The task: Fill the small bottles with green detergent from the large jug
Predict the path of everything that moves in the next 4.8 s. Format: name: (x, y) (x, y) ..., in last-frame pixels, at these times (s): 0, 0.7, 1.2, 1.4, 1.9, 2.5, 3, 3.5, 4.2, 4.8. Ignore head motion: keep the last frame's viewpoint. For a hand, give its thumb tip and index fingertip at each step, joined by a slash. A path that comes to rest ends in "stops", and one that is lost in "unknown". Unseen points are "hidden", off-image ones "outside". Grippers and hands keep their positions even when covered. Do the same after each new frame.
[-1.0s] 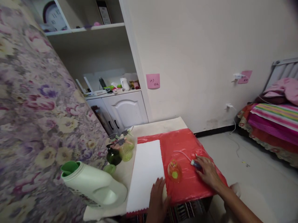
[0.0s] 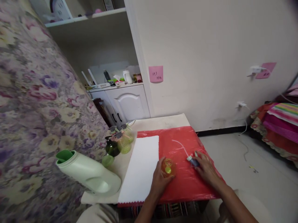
translucent yellow spray bottle: (169, 168) (170, 170) (172, 173) (171, 173) (172, 172) (170, 171) stops
gray and pale green trigger spray head: (194, 161) (198, 160) (201, 159) (201, 161) (206, 160) (202, 155) (183, 148) (166, 150) (166, 159) (166, 159)
left hand: (173, 176)/(165, 158) (174, 177)/(165, 160) (175, 184)/(166, 162) (176, 185)/(166, 163) (174, 183)/(165, 163) (170, 181)/(164, 162) (169, 181)/(163, 162) (169, 180)/(165, 162) stops

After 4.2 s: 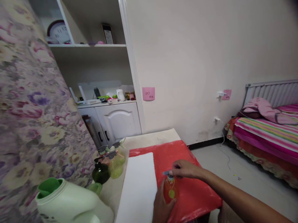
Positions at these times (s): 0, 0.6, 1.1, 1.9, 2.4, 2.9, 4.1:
translucent yellow spray bottle: (171, 190) (171, 189) (171, 187) (173, 189) (174, 190) (176, 189) (180, 196)
left hand: (173, 200)/(164, 180) (173, 198)/(165, 179) (174, 184)/(171, 172) (175, 180)/(172, 172) (177, 179)/(175, 174) (177, 178)/(175, 176) (177, 175)/(176, 171)
right hand: (170, 173)/(177, 175) (171, 172)/(178, 175) (169, 168)/(175, 174) (174, 172)/(178, 176) (188, 164)/(183, 167) (176, 201)/(175, 178) (184, 212)/(173, 180)

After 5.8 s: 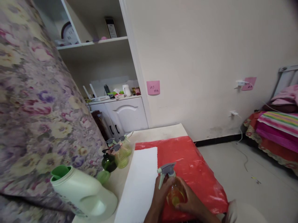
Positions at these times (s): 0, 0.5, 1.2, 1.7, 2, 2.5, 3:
translucent yellow spray bottle: (176, 193) (174, 188) (172, 191) (170, 193) (172, 196) (168, 196) (168, 193)
gray and pale green trigger spray head: (167, 170) (165, 169) (169, 174) (172, 174) (174, 175) (171, 169) (168, 172)
left hand: (173, 177)/(174, 173) (181, 188)/(174, 174) (177, 195)/(174, 177) (178, 200)/(175, 183) (179, 203)/(176, 183) (177, 201)/(176, 177) (176, 197)/(174, 176)
right hand: (179, 210)/(173, 176) (173, 203)/(174, 174) (168, 182)/(167, 176) (170, 183)/(168, 176) (171, 183)/(167, 174) (170, 179)/(165, 173) (166, 181)/(169, 176)

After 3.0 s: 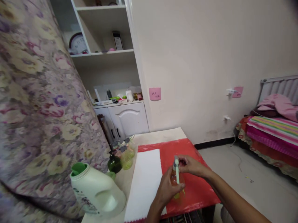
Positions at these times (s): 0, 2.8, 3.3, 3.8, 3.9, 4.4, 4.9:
translucent yellow spray bottle: (176, 183) hidden hidden (179, 190) (178, 188) (177, 185) (167, 198)
gray and pale green trigger spray head: (176, 164) hidden hidden (179, 171) (178, 169) (178, 161) (170, 160)

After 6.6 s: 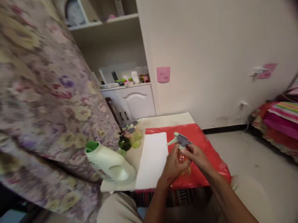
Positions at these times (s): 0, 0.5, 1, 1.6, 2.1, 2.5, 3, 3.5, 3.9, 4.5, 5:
translucent yellow spray bottle: (183, 162) (186, 164) (189, 166) (189, 163) (187, 163) (187, 165) (187, 164) (187, 165) (188, 164) (188, 165) (191, 165)
gray and pale green trigger spray head: (182, 141) (182, 139) (185, 140) (190, 149) (185, 149) (185, 151) (185, 150) (185, 151) (188, 148) (189, 151) (188, 151)
left hand: (191, 162)/(185, 145) (193, 162)/(186, 143) (195, 163)/(187, 144) (193, 167)/(191, 157) (193, 168)/(188, 155) (193, 169)/(186, 154) (193, 169)/(188, 155) (194, 169)/(188, 154) (194, 168)/(188, 155) (187, 161)/(188, 154) (188, 158)/(188, 153)
right hand: (182, 151)/(181, 150) (183, 151)/(181, 146) (189, 152)/(187, 144) (189, 157)/(186, 149) (187, 157)/(185, 153) (188, 158)/(187, 156) (190, 158)/(190, 156) (190, 157)/(188, 155) (188, 157)/(191, 156) (186, 158)/(188, 155) (190, 165)/(189, 155)

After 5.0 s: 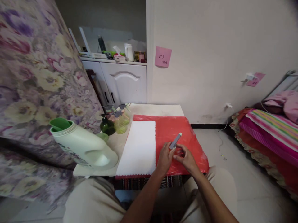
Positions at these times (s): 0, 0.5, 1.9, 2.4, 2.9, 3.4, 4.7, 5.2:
translucent yellow spray bottle: (176, 155) (173, 155) (182, 163) (176, 152) (176, 152) (175, 152) (172, 150) (171, 151)
gray and pale green trigger spray head: (176, 142) (174, 141) (174, 135) (167, 129) (171, 132) (169, 133) stops
left hand: (174, 149)/(175, 144) (173, 148)/(176, 145) (178, 142)/(181, 144) (172, 136)/(173, 137) (175, 137)/(176, 137) (175, 138)/(175, 137) (176, 143)/(172, 134) (173, 143)/(171, 135)
right hand: (175, 155)/(175, 145) (167, 160)/(172, 146) (184, 153)/(175, 156) (183, 145)/(175, 145) (179, 147)/(169, 150) (179, 149)/(173, 147) (178, 147)/(170, 146) (177, 149)/(172, 148)

